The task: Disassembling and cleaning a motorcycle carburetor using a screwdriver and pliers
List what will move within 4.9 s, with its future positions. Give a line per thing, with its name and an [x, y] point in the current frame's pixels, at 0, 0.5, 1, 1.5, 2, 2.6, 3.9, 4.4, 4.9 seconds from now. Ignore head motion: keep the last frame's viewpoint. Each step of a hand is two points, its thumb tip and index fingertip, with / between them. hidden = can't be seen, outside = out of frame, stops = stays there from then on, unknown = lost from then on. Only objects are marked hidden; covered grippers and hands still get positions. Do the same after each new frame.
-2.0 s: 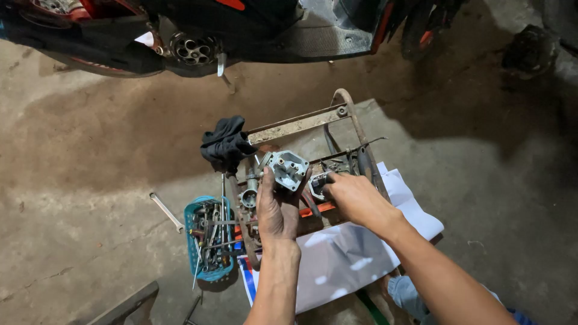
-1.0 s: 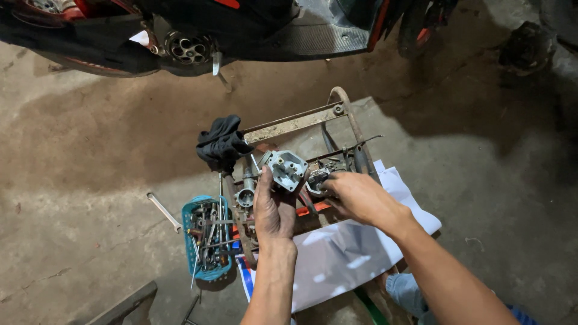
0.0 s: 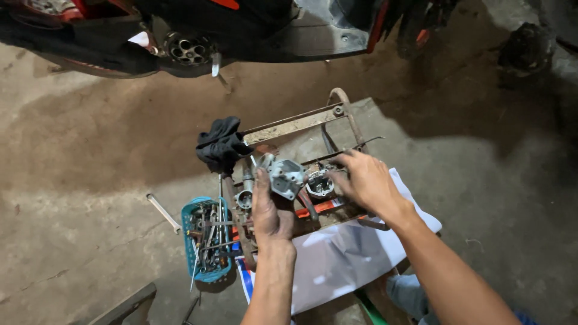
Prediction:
silver carburetor body: [284, 177] [289, 173] [312, 155] [308, 156] [302, 164] [304, 164] [309, 165] [308, 166] [310, 159]
left hand: [259, 168]/[269, 159] [259, 171]/[279, 159] [305, 184]/[284, 154] [308, 182]/[283, 150] [274, 172]/[274, 156] [280, 170]/[279, 154] [292, 170]/[286, 149] [291, 173]/[286, 150] [284, 164]/[283, 151]
right hand: [334, 176]/[335, 164] [297, 188]/[300, 172] [330, 153]/[331, 151] [327, 156]/[330, 158] [312, 167]/[320, 163] [316, 165]/[322, 161] [306, 189]/[311, 138] [305, 190]/[310, 141] [307, 179]/[322, 141]

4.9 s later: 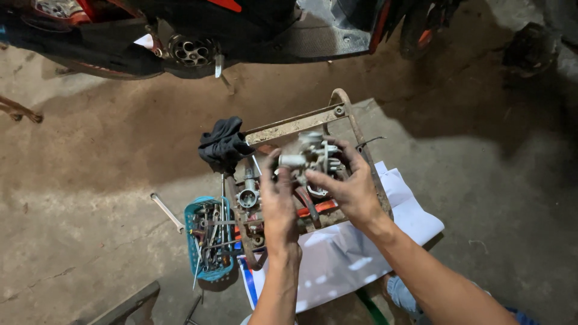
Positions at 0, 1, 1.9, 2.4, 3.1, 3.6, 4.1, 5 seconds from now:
silver carburetor body: [310, 160] [288, 165] [285, 167] [285, 166] [290, 177] [295, 174] [292, 165] [274, 174]
left hand: [284, 164]/[283, 151] [270, 162]/[259, 154] [284, 159]/[259, 162] [288, 161]/[258, 162] [251, 170]/[283, 159] [282, 175]/[298, 160] [258, 171]/[294, 167] [252, 158]/[262, 157]
right hand: [306, 179]/[322, 141] [302, 184]/[320, 141] [295, 189]/[302, 151] [297, 191]/[297, 164] [285, 202]/[307, 157] [286, 202]/[306, 148] [286, 201]/[300, 147] [343, 141]/[347, 121]

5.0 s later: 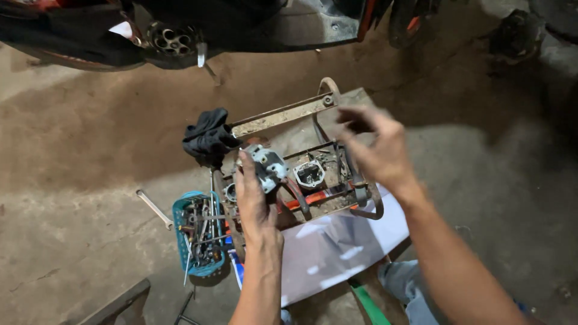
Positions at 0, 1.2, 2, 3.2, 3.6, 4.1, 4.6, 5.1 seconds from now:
silver carburetor body: [265, 168] [298, 164] [296, 155] [305, 144] [302, 154] [282, 165] [235, 159] [195, 174]
left hand: [241, 152]/[251, 151] [330, 183]/[278, 146] [311, 174]/[280, 139] [320, 189]/[277, 138] [330, 182]/[290, 144] [272, 174]/[260, 155] [211, 164]/[226, 143] [155, 187]/[183, 158]
right hand: [334, 132]/[338, 111] [299, 193]/[304, 167] [303, 179]/[309, 159] [300, 165]/[312, 163] [329, 143]/[301, 167] [309, 150]/[307, 193] [331, 145]/[334, 143] [236, 151]/[232, 125]

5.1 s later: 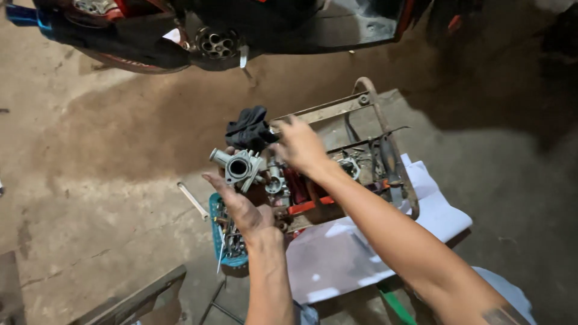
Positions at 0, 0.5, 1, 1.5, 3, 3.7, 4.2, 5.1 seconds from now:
silver carburetor body: [239, 167] [239, 168] [305, 169] [319, 180] hidden [318, 179] [321, 180] [326, 181]
black cloth rag: [250, 130] [260, 89] [354, 165] [353, 168] [349, 177] [362, 152] [340, 179] [387, 131]
left hand: [205, 177]/[229, 152] [210, 169]/[228, 153] [303, 164]/[304, 150] [325, 166]/[329, 159] [314, 184]/[327, 170] [301, 159]/[314, 162] [319, 174]/[321, 161] [311, 165]/[315, 163]
right hand: [274, 149]/[273, 124] [266, 89]/[276, 86] [336, 175]/[354, 152] [326, 160]/[344, 156] [321, 179]/[338, 163] [330, 178]/[349, 149] [340, 197]/[332, 167] [385, 129]/[377, 129]

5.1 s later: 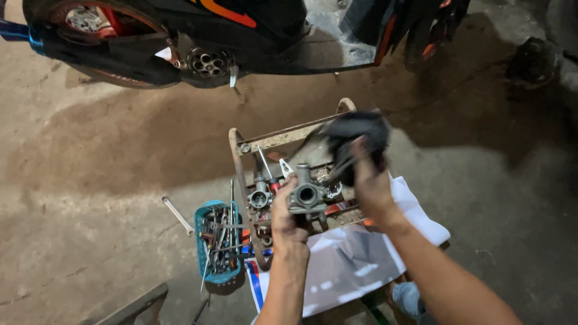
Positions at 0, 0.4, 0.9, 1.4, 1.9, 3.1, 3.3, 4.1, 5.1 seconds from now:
silver carburetor body: [306, 192] [297, 196] [298, 186] [304, 190] [302, 190] [296, 180] [288, 179] [294, 185] [282, 190]
black cloth rag: [356, 144] [313, 176] [323, 170] [328, 165] [329, 160] [343, 148] [319, 161] [328, 161] [344, 157]
left hand: [291, 177]/[296, 175] [317, 188]/[308, 170] [287, 175]/[285, 174] [290, 170]/[291, 167] [284, 171]/[280, 172] [284, 163]/[285, 165] [298, 164]/[291, 169] [310, 173]/[299, 178] [260, 173]/[280, 166]
right hand: [358, 143]/[352, 142] [305, 191]/[311, 168] [298, 192]/[313, 181] [317, 164]/[326, 184] [318, 161]/[323, 173] [336, 160]/[345, 171] [313, 188]/[323, 175] [315, 180]/[329, 183] [358, 141]/[328, 145]

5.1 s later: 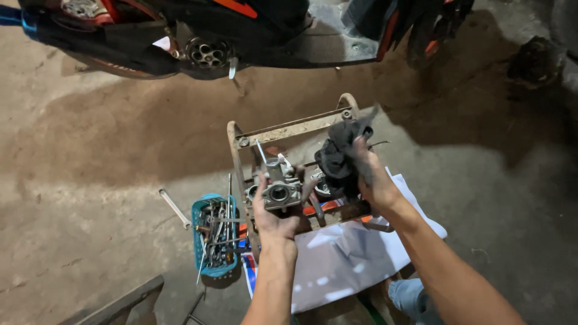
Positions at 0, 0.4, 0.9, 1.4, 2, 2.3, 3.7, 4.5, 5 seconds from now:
silver carburetor body: [280, 188] [292, 197] [290, 187] [276, 188] [269, 197] [269, 196] [288, 172] [294, 171] [259, 174]
black cloth rag: [343, 155] [316, 168] [320, 170] [325, 171] [360, 153] [307, 187] [338, 152] [340, 163] [391, 124]
left hand: [258, 170]/[279, 163] [272, 176]/[294, 182] [282, 186]/[297, 186] [245, 170]/[261, 162] [245, 178]/[256, 171] [242, 181]/[257, 173] [249, 171]/[276, 141] [298, 181]/[289, 155] [235, 173]/[251, 157]
right hand: [359, 139]/[327, 143] [299, 192]/[311, 179] [296, 197]/[317, 187] [308, 187]/[319, 187] [341, 158]/[345, 171] [301, 190]/[308, 208] [320, 182]/[321, 188] [326, 178]/[324, 176] [392, 116]/[391, 143]

